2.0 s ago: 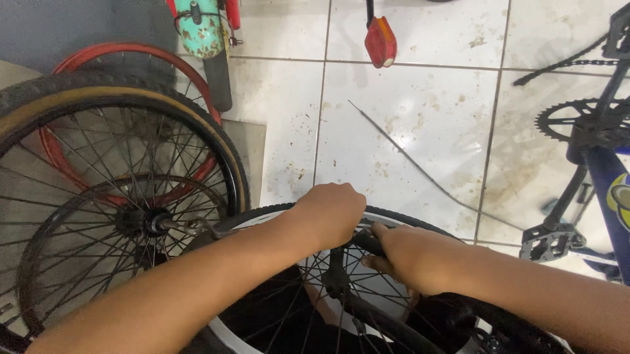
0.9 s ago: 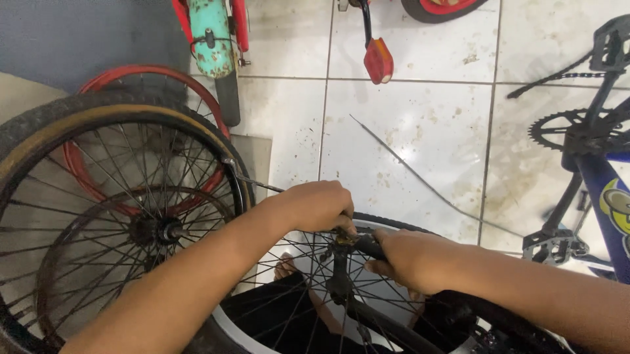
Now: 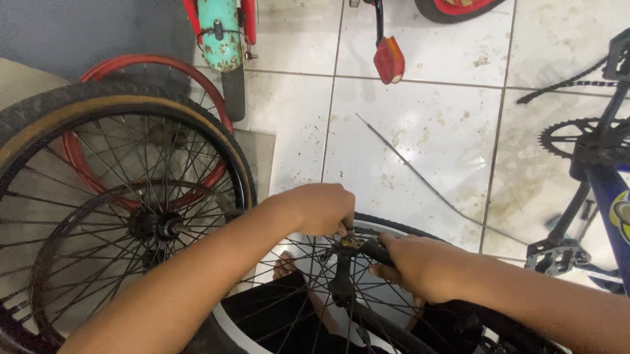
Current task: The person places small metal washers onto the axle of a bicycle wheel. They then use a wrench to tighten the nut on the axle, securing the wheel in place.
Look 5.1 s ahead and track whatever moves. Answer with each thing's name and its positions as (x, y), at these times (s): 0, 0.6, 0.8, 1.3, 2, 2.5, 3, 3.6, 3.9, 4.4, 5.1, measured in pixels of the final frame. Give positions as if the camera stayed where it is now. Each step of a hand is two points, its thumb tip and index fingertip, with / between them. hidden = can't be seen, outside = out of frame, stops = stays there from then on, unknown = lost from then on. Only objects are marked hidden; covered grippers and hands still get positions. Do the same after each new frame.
metal offset ring wrench: (281, 216) (295, 191) (289, 205) (288, 213) (290, 190) (273, 213) (335, 211) (276, 216) (336, 214) (329, 196) (339, 218)
left hand: (337, 229)/(346, 232) (342, 216)/(356, 210) (342, 229)/(345, 227) (347, 234)/(345, 230) (346, 212)/(353, 209) (347, 228)/(344, 231) (339, 234)/(358, 231) (351, 234)/(346, 230) (341, 236)/(351, 232) (347, 217)/(356, 212) (338, 236)/(354, 234)

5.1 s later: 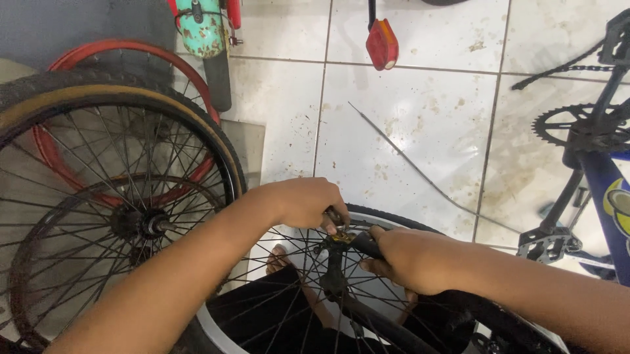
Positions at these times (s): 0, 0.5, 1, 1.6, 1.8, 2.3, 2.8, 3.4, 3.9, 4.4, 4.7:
metal offset ring wrench: (330, 211) (288, 197) (284, 206) (325, 202) (280, 208) (322, 200) (331, 211) (275, 210) (333, 202) (329, 209) (279, 193)
left hand: (329, 230)/(345, 227) (339, 217)/(344, 212) (335, 234)/(344, 224) (343, 220)/(344, 213) (345, 229)/(340, 225) (331, 231)/(346, 229) (344, 229)/(339, 222) (345, 234)/(340, 230) (332, 232)/(351, 221) (337, 232)/(345, 221) (354, 217)/(346, 212)

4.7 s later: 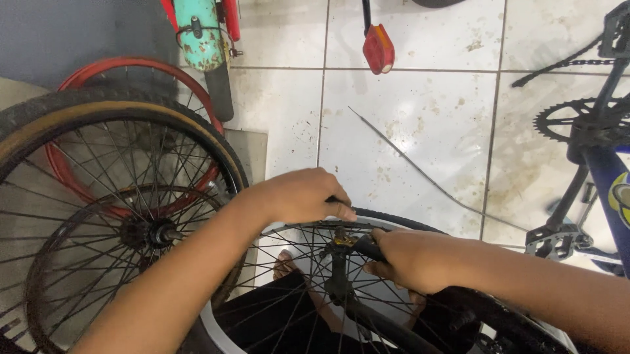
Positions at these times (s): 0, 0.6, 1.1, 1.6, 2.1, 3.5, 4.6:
metal offset ring wrench: (281, 199) (271, 221) (346, 205) (291, 204) (274, 213) (274, 217) (327, 209)
left hand: (355, 220)/(347, 215) (352, 238)/(318, 230) (333, 236)/(351, 234) (348, 221)/(338, 216) (351, 236)/(315, 230) (345, 236)/(340, 237) (341, 237)/(344, 226)

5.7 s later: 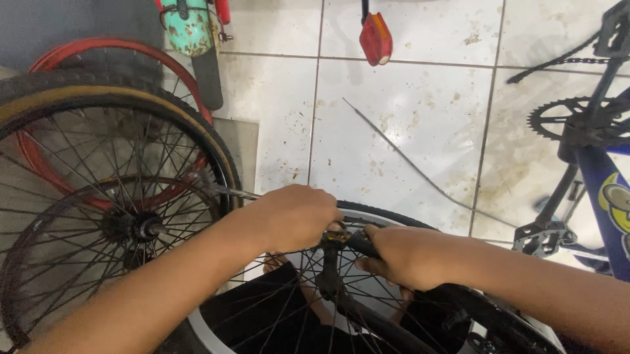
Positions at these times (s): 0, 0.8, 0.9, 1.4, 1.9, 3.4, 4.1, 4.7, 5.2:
metal offset ring wrench: (264, 200) (272, 204) (274, 205) (297, 203) (332, 198) (250, 225) (312, 200) (321, 187) (276, 197)
left hand: (314, 225)/(317, 235) (324, 221)/(325, 227) (321, 222)/(327, 221) (299, 207)/(303, 215) (338, 196)/(357, 202) (261, 230)/(280, 226) (304, 204)/(310, 216) (333, 194)/(343, 190) (274, 199)/(285, 200)

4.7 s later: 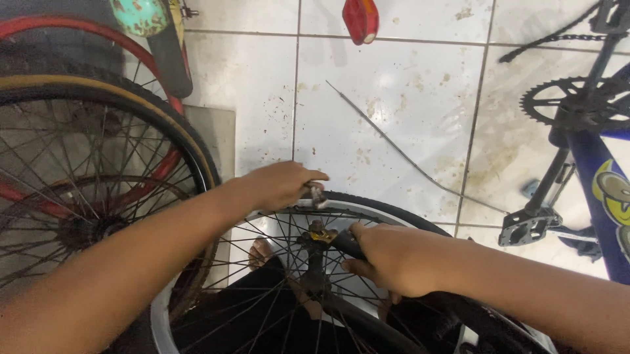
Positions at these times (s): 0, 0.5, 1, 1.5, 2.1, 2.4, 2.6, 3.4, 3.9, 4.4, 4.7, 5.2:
metal offset ring wrench: (305, 183) (256, 195) (245, 209) (282, 195) (289, 186) (278, 180) (275, 177) (274, 174) (290, 180) (292, 181) (247, 191) (237, 204)
small axle nut: (316, 226) (316, 226) (321, 231) (319, 225) (316, 219) (307, 208) (304, 204) (306, 208) (312, 217) (314, 224) stops
left hand: (318, 190)/(329, 185) (254, 198)/(266, 198) (251, 212)/(254, 220) (271, 199)/(298, 200) (278, 189)/(285, 199) (271, 185)/(273, 196) (275, 183)/(274, 193) (279, 182)/(301, 191) (287, 187)/(311, 194) (296, 185)/(311, 191) (281, 205)/(276, 192) (277, 202)/(282, 205)
right hand: (346, 267)/(361, 256) (347, 269)/(365, 262) (347, 270)/(366, 262) (341, 268)/(359, 263) (332, 251)/(364, 245) (324, 236)/(359, 235) (317, 228)/(354, 230) (313, 232)/(348, 237) (320, 240)/(357, 245) (323, 247)/(360, 247) (329, 243)/(359, 246) (330, 247)/(358, 252)

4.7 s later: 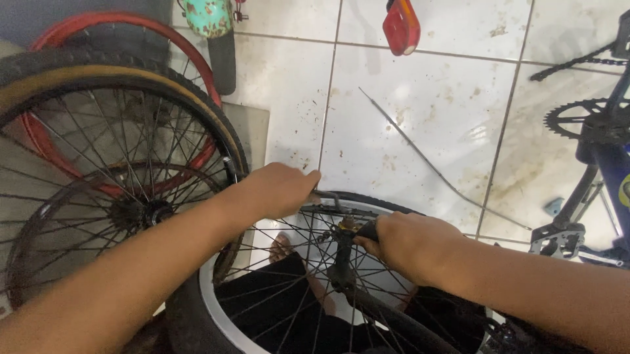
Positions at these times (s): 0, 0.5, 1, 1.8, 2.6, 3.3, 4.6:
metal offset ring wrench: (282, 185) (277, 196) (271, 200) (320, 190) (279, 191) (272, 200) (362, 199)
left hand: (314, 200)/(308, 188) (317, 196)/(316, 200) (310, 209)/(312, 205) (319, 199)/(319, 210) (295, 209)/(334, 191) (311, 219)/(340, 200) (341, 203)/(354, 209)

